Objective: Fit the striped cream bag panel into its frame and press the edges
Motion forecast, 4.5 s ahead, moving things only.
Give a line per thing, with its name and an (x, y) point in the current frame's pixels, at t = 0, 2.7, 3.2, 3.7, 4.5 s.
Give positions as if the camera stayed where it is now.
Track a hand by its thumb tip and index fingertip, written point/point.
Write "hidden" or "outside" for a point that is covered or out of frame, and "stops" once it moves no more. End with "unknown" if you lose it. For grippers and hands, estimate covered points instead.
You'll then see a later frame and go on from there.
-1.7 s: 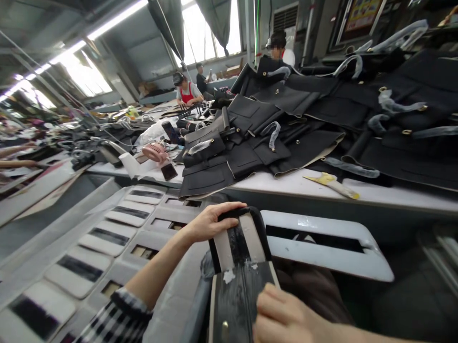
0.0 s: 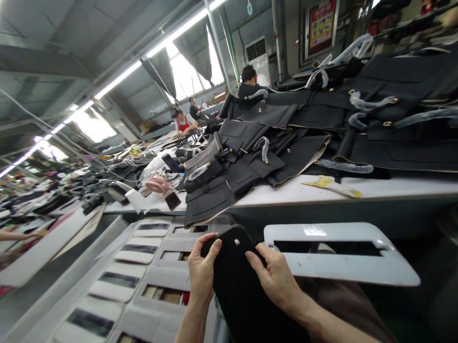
black bag with studded base: (243, 286) (188, 291) outside (226, 261) (215, 285)
left hand: (220, 240)/(214, 236) (206, 300)/(216, 253) (135, 303)/(144, 293) outside/(159, 339) (191, 283)/(200, 277)

